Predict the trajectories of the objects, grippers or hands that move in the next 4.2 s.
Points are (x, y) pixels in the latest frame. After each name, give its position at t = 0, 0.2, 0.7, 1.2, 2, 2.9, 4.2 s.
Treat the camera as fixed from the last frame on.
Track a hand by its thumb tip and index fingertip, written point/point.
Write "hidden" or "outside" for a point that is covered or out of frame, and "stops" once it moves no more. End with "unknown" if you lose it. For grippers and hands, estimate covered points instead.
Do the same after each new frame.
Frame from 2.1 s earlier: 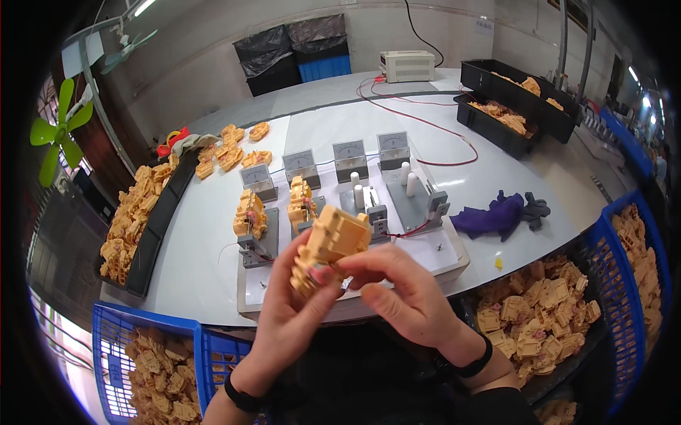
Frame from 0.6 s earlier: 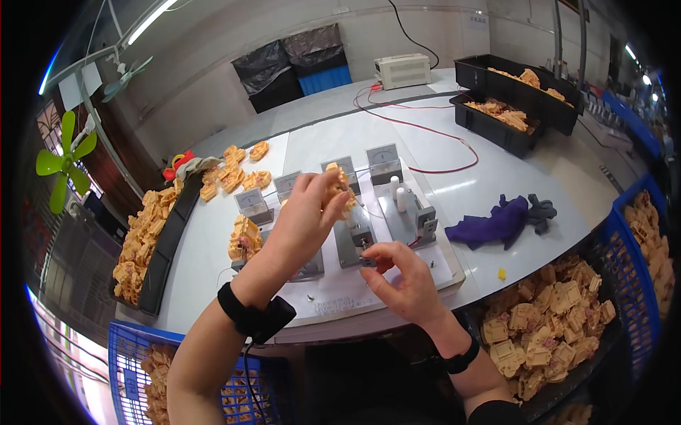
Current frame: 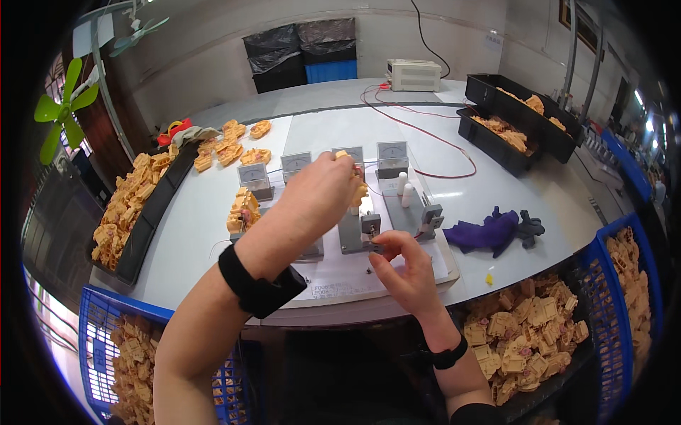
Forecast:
yellow plastic gearbox: (352, 181) (354, 185) (352, 201) (352, 201) (352, 201) (358, 201) (360, 199)
left hand: (355, 182)/(349, 172) (354, 189)/(352, 182) (328, 237)/(337, 211) (229, 297)/(230, 293) (253, 299)/(249, 290) (259, 295)/(256, 286) (257, 295)/(254, 287)
right hand: (370, 260)/(375, 241) (371, 258)/(376, 239) (376, 249)/(384, 231) (370, 273)/(375, 267) (387, 268)/(388, 264) (354, 204)/(368, 182) (370, 194)/(375, 174)

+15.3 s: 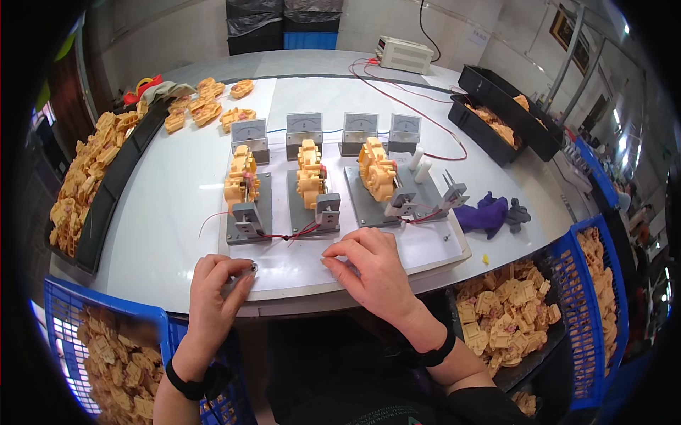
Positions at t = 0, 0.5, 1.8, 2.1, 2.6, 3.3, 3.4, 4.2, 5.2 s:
yellow plastic gearbox: (310, 173) (310, 173) (343, 338) (354, 329) hidden hidden hidden hidden hidden
left hand: (249, 280)/(246, 268) (236, 279)/(233, 250) (354, 359)/(344, 309) (347, 360)/(343, 311) (285, 340)/(284, 321) (254, 279)/(251, 267) (253, 281)/(250, 268) (252, 283)/(251, 271) (241, 285)/(238, 277)
right hand: (328, 263)/(331, 256) (330, 250)/(340, 215) (354, 347)/(336, 326) (360, 329)/(350, 325) (383, 297)/(380, 293) (404, 253)/(401, 243) (402, 254)/(399, 244) (402, 253)/(404, 241) (401, 248)/(403, 241)

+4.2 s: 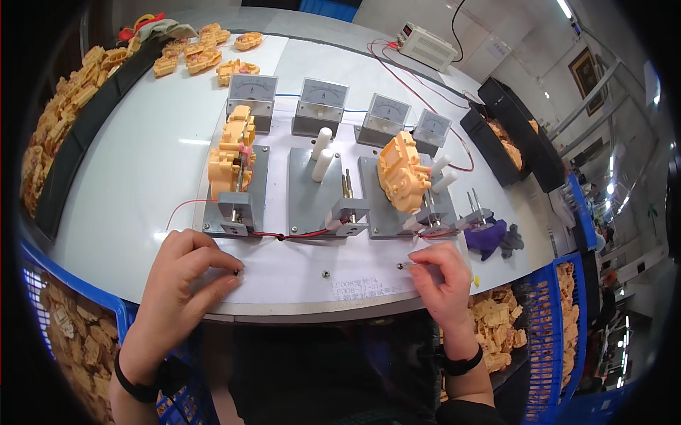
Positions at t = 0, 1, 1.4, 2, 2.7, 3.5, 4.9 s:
left hand: (233, 284)/(233, 270) (218, 281)/(216, 273) (217, 278)/(214, 269) (216, 276)/(215, 269) (229, 274)/(226, 268) (219, 266)/(216, 259) (262, 274)/(254, 265)
right hand: (408, 268)/(414, 256) (410, 263)/(414, 257) (408, 264)/(412, 257) (406, 263)/(411, 258) (410, 262)/(416, 260) (258, 328)/(256, 288) (290, 270)/(316, 200)

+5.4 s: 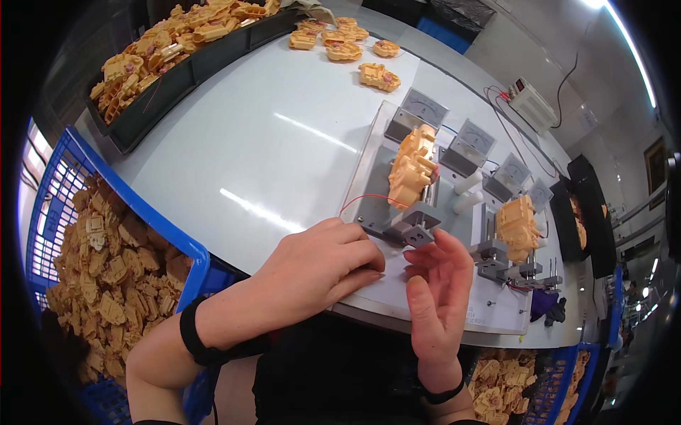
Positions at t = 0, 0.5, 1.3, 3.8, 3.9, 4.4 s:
left hand: (374, 279)/(372, 269) (371, 277)/(368, 268) (364, 276)/(365, 267) (351, 270)/(349, 260) stops
right hand: (403, 286)/(437, 230) (396, 282)/(428, 228) (390, 279)/(418, 228) (382, 279)/(412, 221) stops

